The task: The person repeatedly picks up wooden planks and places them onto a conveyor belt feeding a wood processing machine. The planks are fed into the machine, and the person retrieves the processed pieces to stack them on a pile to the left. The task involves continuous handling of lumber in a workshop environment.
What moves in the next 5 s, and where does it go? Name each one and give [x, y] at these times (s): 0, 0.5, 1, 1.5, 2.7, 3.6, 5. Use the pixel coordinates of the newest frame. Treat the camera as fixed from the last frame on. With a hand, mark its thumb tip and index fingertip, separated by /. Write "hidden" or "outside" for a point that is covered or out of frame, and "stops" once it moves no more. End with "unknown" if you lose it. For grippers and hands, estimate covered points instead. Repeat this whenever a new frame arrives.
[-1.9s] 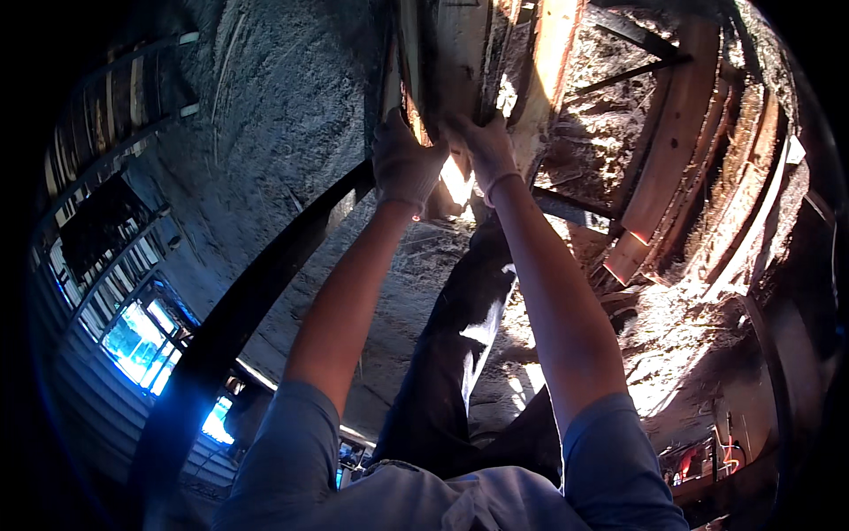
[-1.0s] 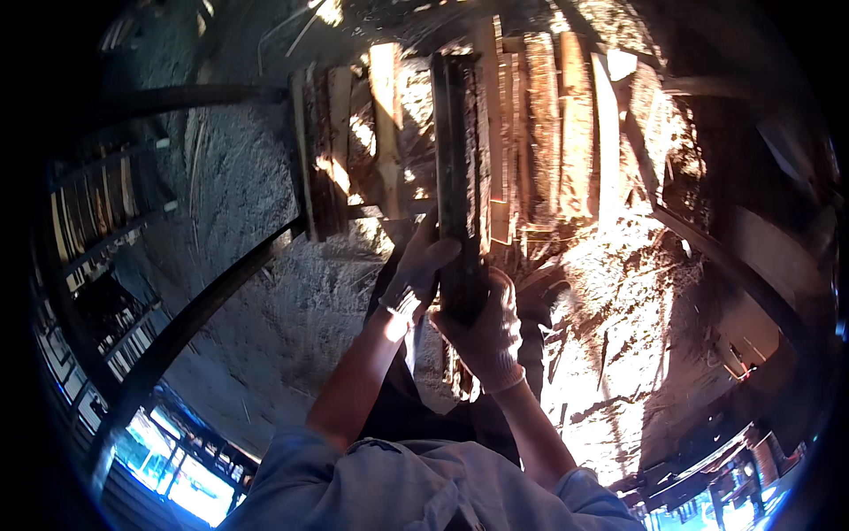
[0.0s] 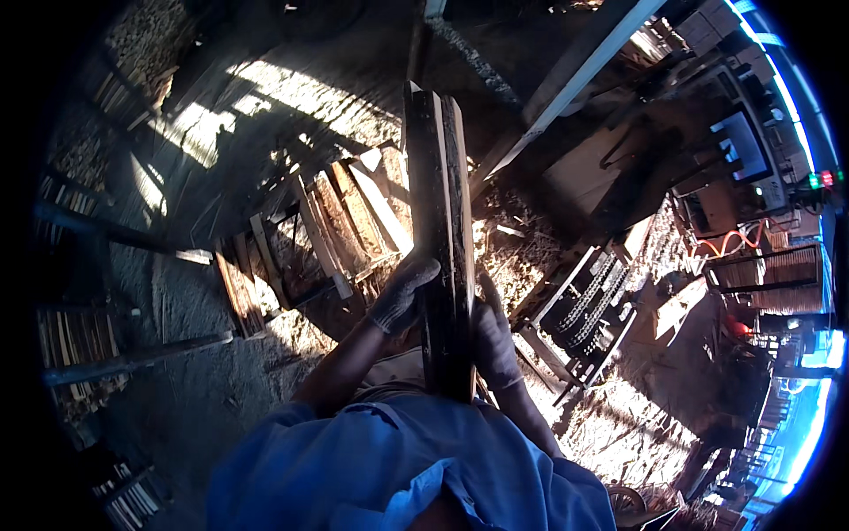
bundle of bark-edged planks: [448, 232] [506, 231] [675, 296] [650, 216] [668, 212] hidden hidden
bark-edged wooden plank: [422, 232] [441, 192] [507, 139] [302, 215] [634, 274] [671, 222] hidden
left hand: [433, 263]/[448, 247] [438, 262]/[449, 250] [483, 242]/[485, 194] [329, 282]/[319, 264] [597, 304]/[612, 240] [432, 315]/[418, 299] [249, 310]/[235, 310]
right hand: [464, 321]/[474, 278] [467, 349]/[484, 278] [627, 327]/[624, 312] [646, 214]/[639, 227] [644, 281]/[636, 271] [652, 224]/[671, 211] [284, 332]/[292, 329]

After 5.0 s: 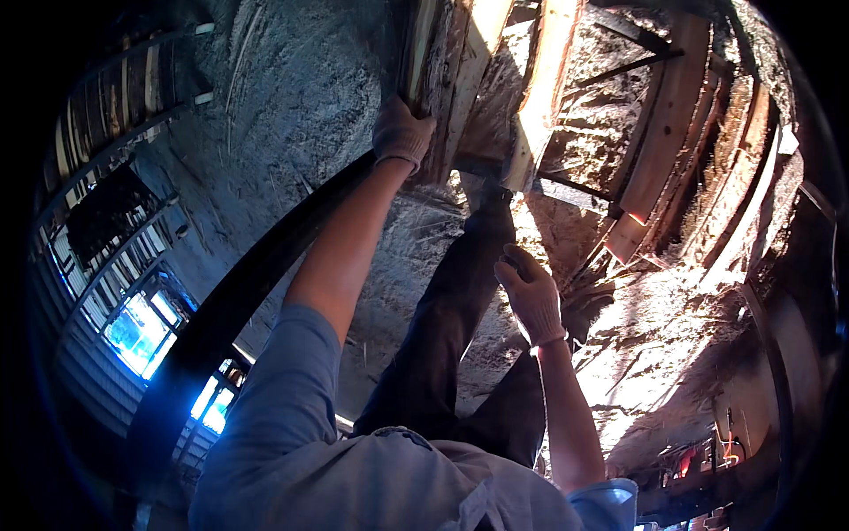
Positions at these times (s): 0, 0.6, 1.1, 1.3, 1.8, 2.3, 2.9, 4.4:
narrow dark bark-edged plank: [419, 60] [580, 152] [588, 159] [591, 167] [578, 216] [726, 430] outside hidden
tan bark-edged plank: hidden [420, 90] [427, 67] [421, 64] [522, 165] [733, 460] outside hidden
left hand: [432, 120]/[399, 101] [526, 201]/[522, 152] [441, 104]/[404, 89] [432, 106]/[398, 98] [501, 223]/[497, 194] [610, 508]/[638, 482] [630, 482]/[649, 453] [427, 94]/[401, 80]
right hand: [499, 268]/[510, 249] [547, 194]/[547, 182] [578, 196]/[577, 192] [564, 211]/[561, 203] [538, 274]/[540, 256] [592, 514]/[641, 467] outside [467, 92]/[457, 96]

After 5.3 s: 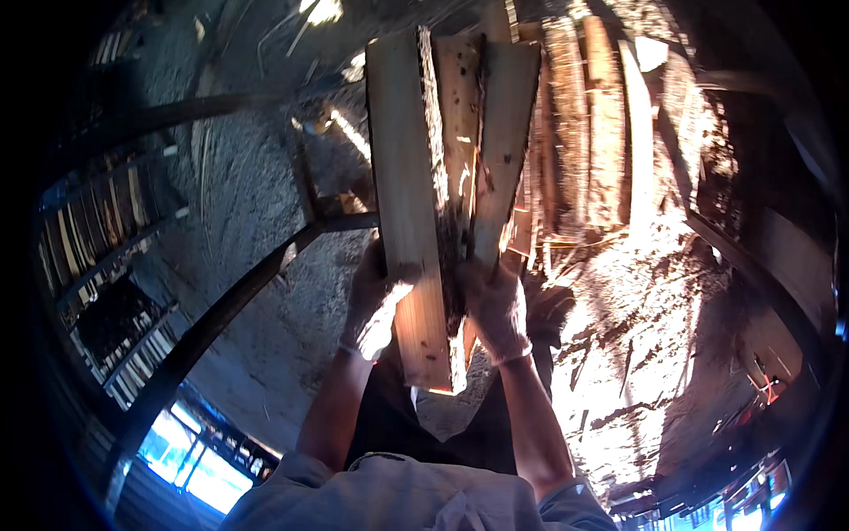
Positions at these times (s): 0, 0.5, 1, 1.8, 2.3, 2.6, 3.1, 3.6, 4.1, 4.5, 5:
bundle of wide planks: [444, 199] [710, 443] outside hidden [746, 504] [801, 427] [802, 419] [792, 393] hidden hidden hidden
knotty reddish planks: [510, 115] [510, 115] [510, 115] [510, 115] [510, 115] [510, 115] [510, 115] [510, 115] [510, 115] [510, 115] [494, 130]
left hand: [418, 268]/[406, 239] [608, 443]/[603, 411] outside/[673, 516] unknown
right hand: [461, 264]/[459, 266] [643, 462]/[657, 446] outside/[723, 501] outside [752, 500]/[752, 482] unknown

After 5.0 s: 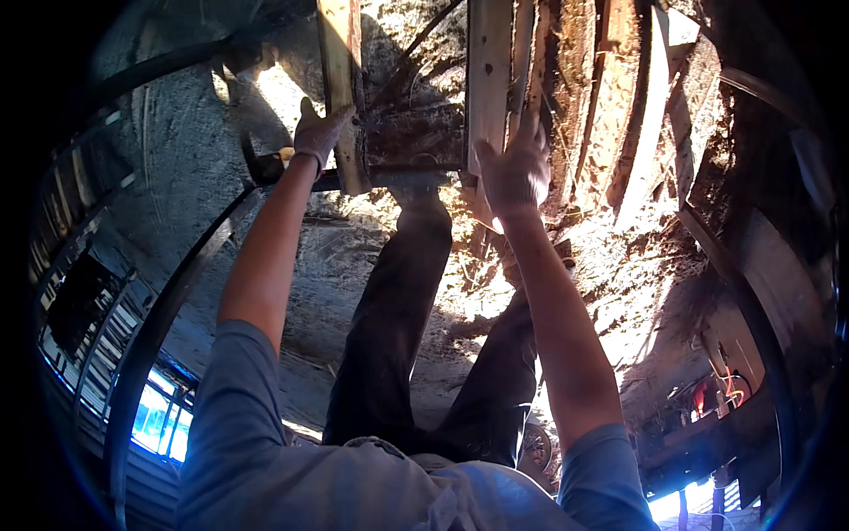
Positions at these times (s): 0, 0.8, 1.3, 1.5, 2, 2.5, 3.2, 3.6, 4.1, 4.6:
pale wavy-edged plank: [344, 86] [451, 89] [454, 97] [456, 124] [530, 318] outside hidden hidden hidden hidden
knotty reddish planks: [491, 86] [454, 100] [448, 105] [436, 118] [518, 275] [642, 399] [750, 456] [776, 479] [759, 484] hidden
left hand: [340, 101]/[334, 100] [464, 87]/[462, 88] [465, 89]/[461, 89] [423, 145]/[430, 133] [447, 306]/[455, 292] [593, 511]/[604, 478] outside outside unknown
right hand: [486, 140]/[534, 118] [462, 136]/[472, 111] [455, 104]/[464, 81] [461, 135]/[507, 111] [530, 401]/[530, 391] [595, 470]/[591, 459] outside/[674, 516] outside unknown

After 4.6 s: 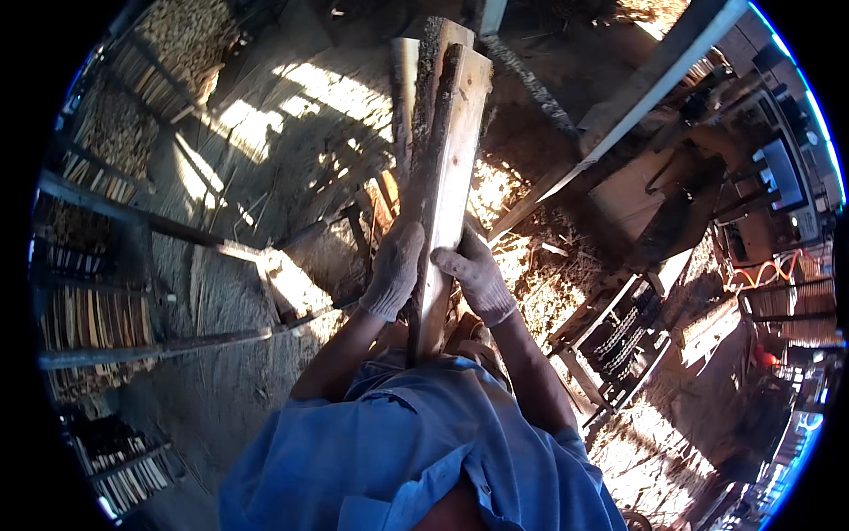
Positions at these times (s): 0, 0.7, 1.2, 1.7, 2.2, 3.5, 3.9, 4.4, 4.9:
pale wavy-edged plank: [409, 186] [682, 327] [674, 246] [669, 243] [682, 256] hidden hidden hidden hidden
knotty reddish planks: [444, 192] [690, 340] [679, 244] [673, 240] [686, 251] hidden hidden hidden hidden
narrow pale plank: hidden hidden hidden hidden hidden [383, 241] [348, 263] [342, 260] [342, 260]
left hand: [418, 230]/[419, 216] [600, 333]/[613, 271] [381, 315]/[382, 321] [403, 320]/[402, 326] [425, 324]/[421, 319] [399, 254]/[379, 244] [356, 274]/[351, 273] [385, 243]/[369, 245] [392, 235]/[394, 235]
right hand: [434, 254]/[438, 218] [687, 347]/[680, 342] [683, 232]/[678, 247] [675, 228]/[679, 238] [668, 257]/[676, 267] [398, 289]/[404, 272] [392, 273]/[411, 254] [403, 266]/[408, 249] [417, 263]/[433, 245]

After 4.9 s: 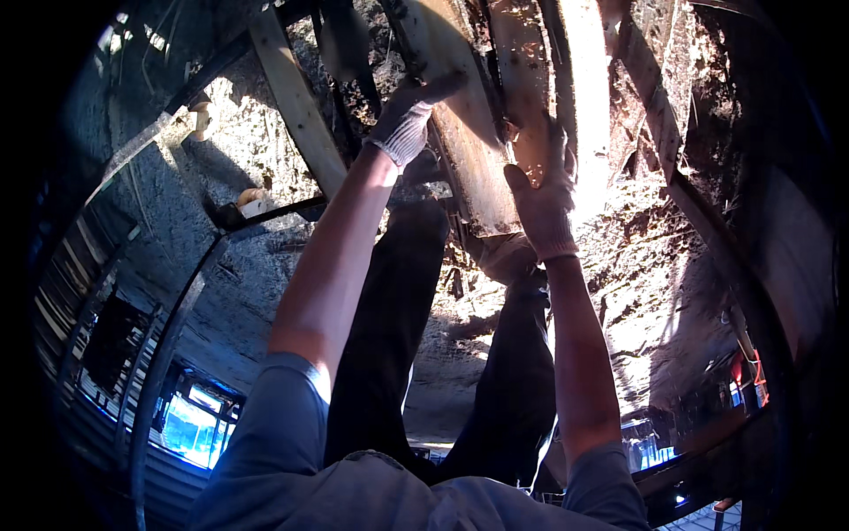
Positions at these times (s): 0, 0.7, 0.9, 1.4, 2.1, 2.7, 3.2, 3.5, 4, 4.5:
wide bark-edged slabs: [464, 119] [482, 293] outside hidden hidden [771, 474] [760, 497] hidden hidden hidden
wide pale bark-edged plank: [527, 93] [531, 235] [573, 514] hidden hidden hidden hidden hidden hidden [778, 457]
left hand: [456, 82]/[459, 70] [394, 252]/[413, 218] [488, 509]/[560, 380] outside unknown
right hand: [505, 169]/[555, 132] [431, 367]/[508, 290] [536, 502]/[545, 412] outside outside [785, 432]/[777, 424] [778, 457]/[776, 452] unknown

